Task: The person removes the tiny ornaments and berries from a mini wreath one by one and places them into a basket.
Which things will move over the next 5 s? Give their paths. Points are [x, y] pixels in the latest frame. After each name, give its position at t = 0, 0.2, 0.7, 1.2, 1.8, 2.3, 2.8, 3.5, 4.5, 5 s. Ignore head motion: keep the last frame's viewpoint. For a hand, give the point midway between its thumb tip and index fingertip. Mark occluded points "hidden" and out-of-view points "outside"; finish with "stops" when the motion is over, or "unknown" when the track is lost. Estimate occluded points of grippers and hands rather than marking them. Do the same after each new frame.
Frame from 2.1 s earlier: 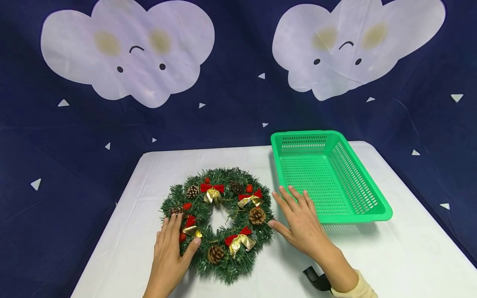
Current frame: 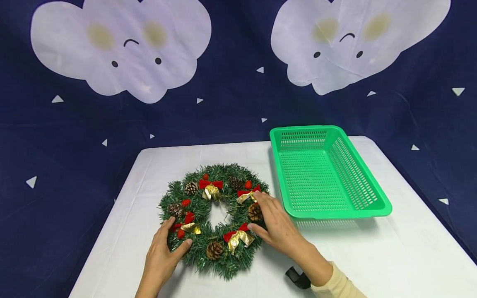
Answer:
brown pine cone: [256, 212] [256, 212] [256, 212] [255, 213] [256, 212] [255, 213] [255, 210] [265, 195] [313, 176] [330, 177]
right hand: [251, 209] [252, 210] [252, 210] [253, 209] [253, 209] [252, 211] [251, 209] [260, 195] [311, 174] [326, 174]

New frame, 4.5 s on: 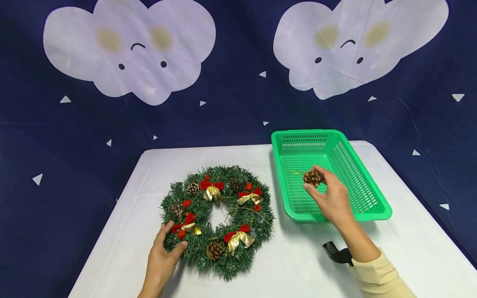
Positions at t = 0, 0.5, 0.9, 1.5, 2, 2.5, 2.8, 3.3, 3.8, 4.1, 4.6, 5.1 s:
brown pine cone: [313, 178] [329, 180] [331, 181] [328, 186] [324, 202] stops
right hand: [311, 176] [326, 177] [328, 178] [323, 183] [322, 185] [322, 182] [316, 180] [300, 184] [278, 194] [264, 203] [246, 215] [231, 225]

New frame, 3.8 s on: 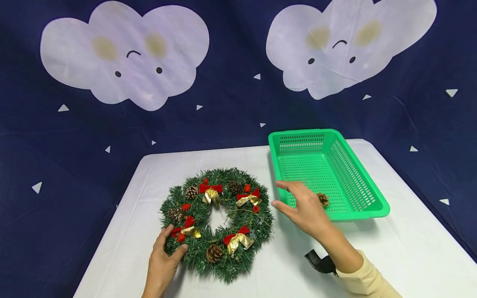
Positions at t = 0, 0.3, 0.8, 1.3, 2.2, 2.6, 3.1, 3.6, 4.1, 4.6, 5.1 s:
brown pine cone: [214, 254] [214, 254] [214, 254] [214, 254] [214, 254] [215, 253] [215, 254] [214, 255] [215, 253] [217, 245] [221, 234]
right hand: [275, 194] [262, 203] [245, 216] [230, 227] [210, 252] [209, 254] [209, 254] [210, 257] [210, 255] [212, 246] [216, 235]

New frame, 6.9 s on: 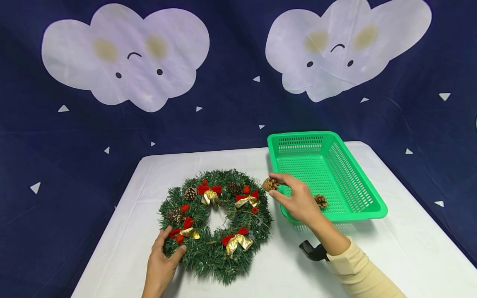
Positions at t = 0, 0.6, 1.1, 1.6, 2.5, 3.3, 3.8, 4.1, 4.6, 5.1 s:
brown pine cone: [271, 185] [284, 176] [291, 172] [300, 173] [305, 181] [298, 207] stops
right hand: [270, 185] [284, 176] [291, 171] [300, 172] [304, 180] [305, 182] [299, 181] [291, 181] [277, 179] [267, 174]

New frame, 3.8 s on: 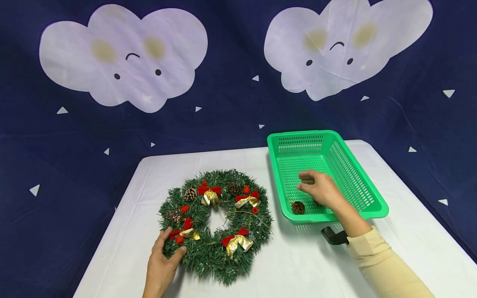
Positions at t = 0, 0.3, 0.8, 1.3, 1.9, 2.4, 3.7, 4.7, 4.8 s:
right hand: [299, 180] [291, 180] [277, 179] [267, 174] [252, 174] [241, 177] [230, 183] [231, 187] [231, 187]

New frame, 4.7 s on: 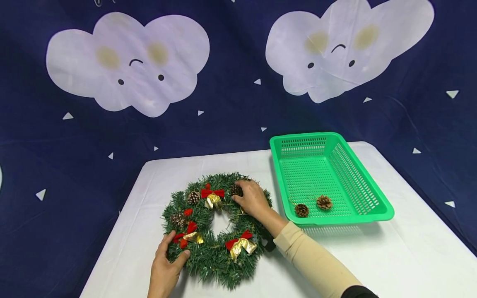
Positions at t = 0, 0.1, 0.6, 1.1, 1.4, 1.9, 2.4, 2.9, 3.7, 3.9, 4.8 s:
dark white-tipped pine cone: [236, 191] [236, 191] [237, 190] [238, 188] [239, 188] [244, 185] [251, 183] [269, 179] [296, 176] [299, 176] [310, 180]
right hand: [234, 190] [234, 190] [235, 189] [234, 186] [234, 186] [241, 184] [249, 183] [268, 179] [294, 175] [298, 176] [307, 181]

